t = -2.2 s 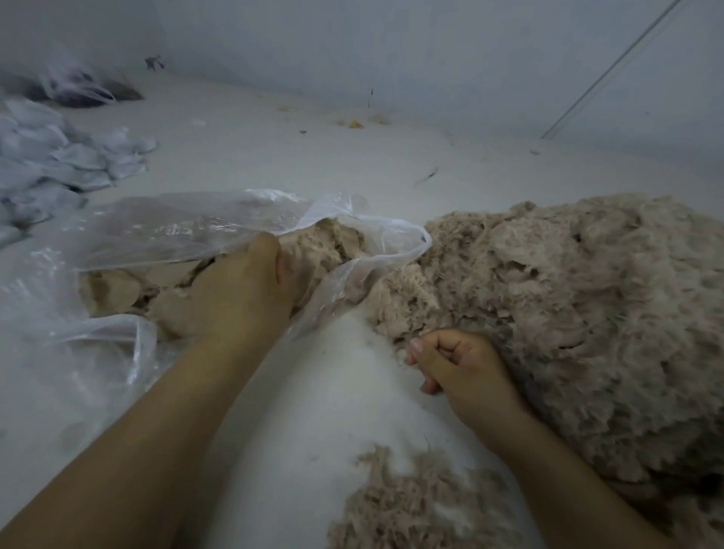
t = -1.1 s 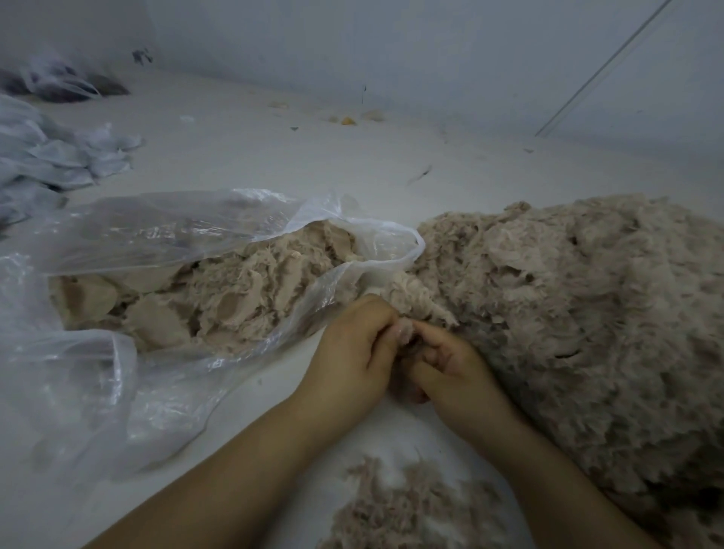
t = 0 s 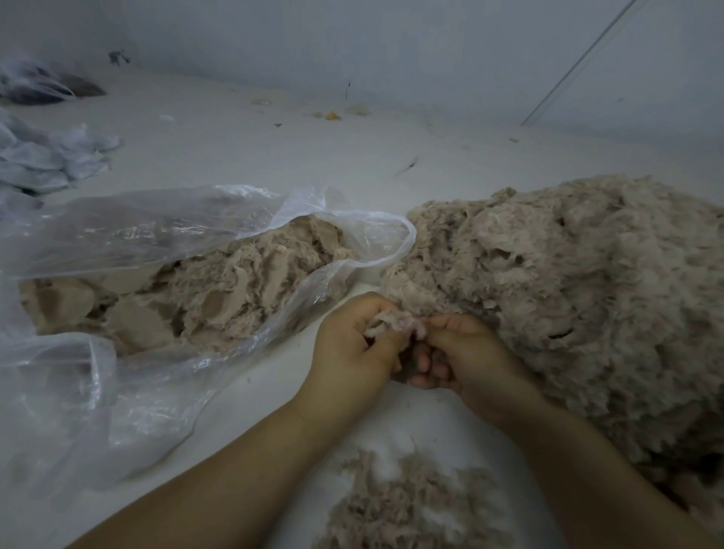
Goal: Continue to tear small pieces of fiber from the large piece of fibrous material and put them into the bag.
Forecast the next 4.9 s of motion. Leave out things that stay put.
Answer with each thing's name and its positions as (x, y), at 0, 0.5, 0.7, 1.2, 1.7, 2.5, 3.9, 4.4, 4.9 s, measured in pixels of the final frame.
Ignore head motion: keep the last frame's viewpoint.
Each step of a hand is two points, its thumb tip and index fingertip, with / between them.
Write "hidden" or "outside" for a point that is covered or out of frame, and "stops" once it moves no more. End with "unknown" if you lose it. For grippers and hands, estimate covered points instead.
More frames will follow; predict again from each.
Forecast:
beige furry fabric piece: (396, 326) (394, 333) (377, 324) (395, 324) (394, 342) (394, 338) hidden hidden hidden
left hand: (405, 319)/(407, 333) (401, 326)/(400, 343) (362, 304)/(369, 328) (388, 310)/(381, 339) (382, 315)/(373, 366) (382, 325)/(374, 318) (284, 303)/(291, 299) (336, 327)/(338, 339) (399, 355)/(399, 361)
right hand: (407, 324)/(394, 338) (390, 342)/(388, 366) (405, 328)/(421, 355) (399, 330)/(395, 342) (407, 319)/(415, 343) (396, 314)/(395, 344) (406, 330)/(393, 343) (407, 329)/(392, 341) (413, 326)/(402, 342)

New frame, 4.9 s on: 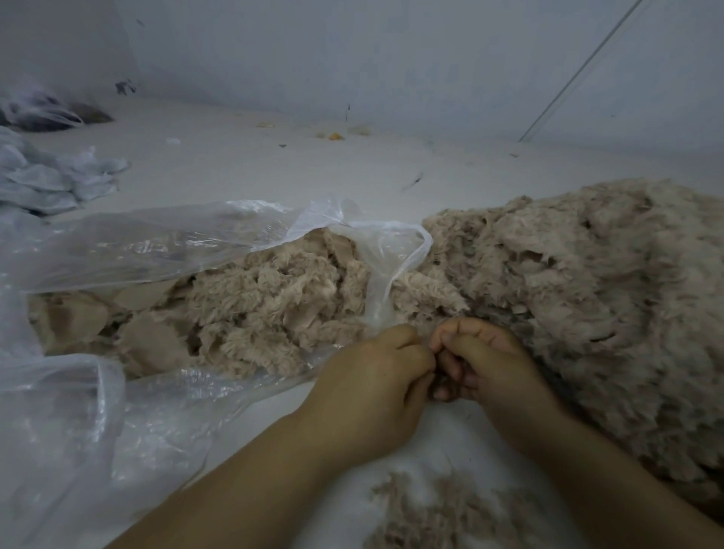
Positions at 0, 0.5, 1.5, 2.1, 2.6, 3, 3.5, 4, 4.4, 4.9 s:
beige furry fabric piece: hidden (422, 359) (419, 350) (426, 345) (429, 344) (429, 344) (423, 363) (420, 359) (422, 352) (295, 240)
left hand: (427, 367)/(426, 374) (406, 365)/(413, 374) (413, 333)/(417, 344) (448, 420)/(455, 441) (440, 450)/(471, 447) (436, 370)/(400, 386) (406, 329)/(398, 336) (374, 302)/(363, 343) (401, 329)/(394, 330) (311, 303)/(313, 259)
right hand: (437, 337)/(430, 353) (428, 337)/(403, 334) (434, 320)/(443, 377) (432, 333)/(462, 378) (435, 329)/(464, 374) (426, 332)/(448, 381) (425, 343)/(438, 385) (434, 339)/(458, 383) (417, 355)/(410, 373) (423, 339)/(421, 371)

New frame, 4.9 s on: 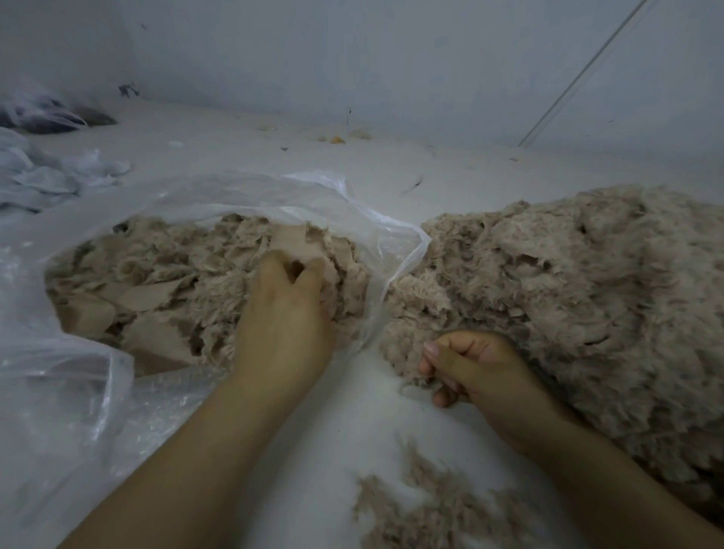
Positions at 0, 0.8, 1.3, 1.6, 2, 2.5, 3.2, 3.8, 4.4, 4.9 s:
beige furry fabric piece: (296, 243) (310, 261) stops
beige furry fabric piece: hidden (418, 362) (419, 357) (432, 360) (429, 342) (427, 345) (418, 355) (414, 346) (439, 357) (425, 359)
left hand: (312, 305)/(314, 262) (405, 350)/(407, 355) (418, 371)/(432, 352) (443, 390)/(452, 368) (432, 366)/(457, 346) (407, 348)/(400, 357) (382, 333)/(395, 313) (409, 343)/(420, 306) (409, 357)/(426, 353) (394, 335)/(408, 321)
right hand: (421, 341)/(419, 372) (427, 336)/(407, 335) (425, 333)/(418, 353) (433, 324)/(409, 330) (445, 313)/(421, 335) (442, 312)/(427, 343) (428, 349)/(426, 325) (426, 348)/(418, 359) (456, 313)/(423, 351) (421, 357)/(419, 381)

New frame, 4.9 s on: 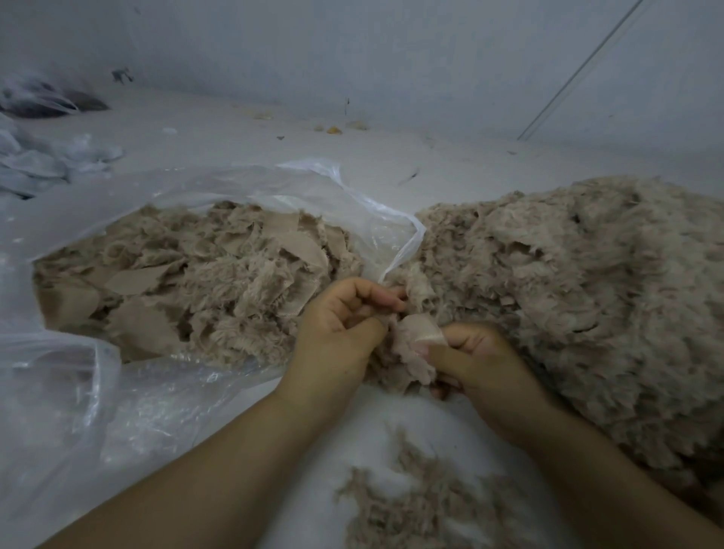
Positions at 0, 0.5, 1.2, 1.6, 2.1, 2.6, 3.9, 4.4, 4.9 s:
beige furry fabric piece: (414, 345) (421, 364) (412, 343) (421, 342) (290, 232) (294, 238) stops
beige furry fabric piece: hidden hidden hidden hidden (386, 364) (405, 363) (416, 341) (427, 337) (427, 337)
left hand: (385, 322)/(398, 308) (415, 328)/(420, 324) (374, 301)/(386, 316) (405, 331)/(422, 328) (303, 296)/(304, 255) (396, 350)/(389, 357) (407, 331)/(406, 342) (403, 348)/(387, 360) (377, 348)/(375, 368)
right hand: (411, 344)/(408, 368) (416, 333)/(412, 371) (423, 318)/(450, 371) (432, 314)/(440, 362) (418, 327)/(390, 333) (415, 329)/(393, 326) (413, 325)/(404, 340) (446, 309)/(432, 338) (464, 300)/(455, 340)

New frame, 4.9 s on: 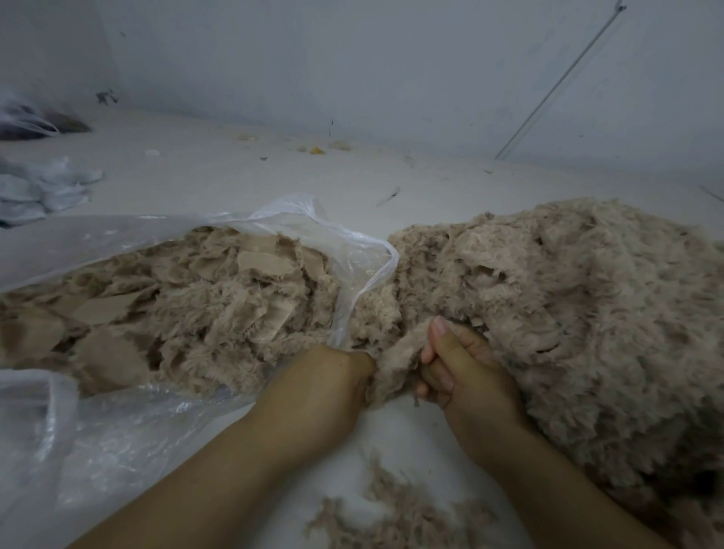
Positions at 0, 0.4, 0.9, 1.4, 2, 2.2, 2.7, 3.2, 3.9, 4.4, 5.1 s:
beige furry fabric piece: (399, 360) (396, 360) (381, 349) (392, 339) (386, 350) (389, 352) (389, 343) (403, 359) (394, 357) (383, 351) (383, 380)
left hand: (353, 371)/(348, 392) (356, 371)/(351, 384) (352, 334)/(379, 349) (406, 347)/(402, 367) (393, 380)/(364, 381) (385, 379)/(365, 384) (412, 356)/(399, 360) (390, 349)/(399, 372) (398, 347)/(381, 374) (376, 326)/(372, 353) (392, 342)/(400, 357)
right hand: (434, 322)/(425, 362) (434, 323)/(424, 365) (429, 321)/(437, 368) (380, 358)/(373, 387) (394, 351)/(388, 377) (396, 342)/(398, 374) (395, 345)/(389, 377) (391, 342)/(389, 372) (404, 339)/(383, 362) (415, 324)/(405, 360) (392, 345)/(379, 376)

